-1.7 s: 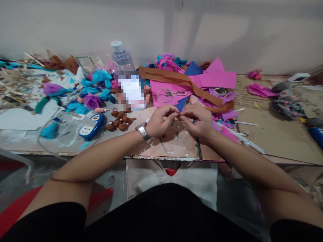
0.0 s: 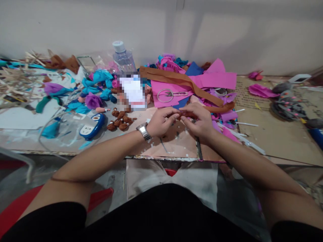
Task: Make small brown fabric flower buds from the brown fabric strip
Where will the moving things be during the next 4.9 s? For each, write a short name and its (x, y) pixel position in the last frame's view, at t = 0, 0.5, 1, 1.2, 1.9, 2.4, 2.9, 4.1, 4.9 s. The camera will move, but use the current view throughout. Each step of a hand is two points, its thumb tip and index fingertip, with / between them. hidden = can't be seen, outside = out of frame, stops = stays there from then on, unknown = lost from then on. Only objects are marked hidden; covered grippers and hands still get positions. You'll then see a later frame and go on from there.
right hand: (181, 117)/(179, 111) (181, 118)/(177, 113) (181, 117)/(179, 114) (181, 117)/(180, 115) (182, 117)/(181, 115) (179, 118)/(180, 115) (179, 117)/(181, 114) (182, 116)/(183, 116) (182, 117)/(183, 118)

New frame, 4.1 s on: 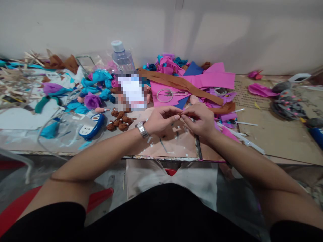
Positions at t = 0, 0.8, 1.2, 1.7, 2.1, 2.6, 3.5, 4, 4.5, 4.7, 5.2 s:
brown fabric strip: (221, 111) (220, 111) (220, 111) (220, 111) (220, 110) (217, 103) stops
right hand: (182, 116)/(182, 116) (181, 116)/(183, 117) (181, 117)/(182, 117) (180, 117)/(182, 116) (179, 117)/(183, 115) (179, 118)/(177, 113) (177, 119)/(178, 114) (176, 121)/(179, 114) (180, 117)/(181, 116) stops

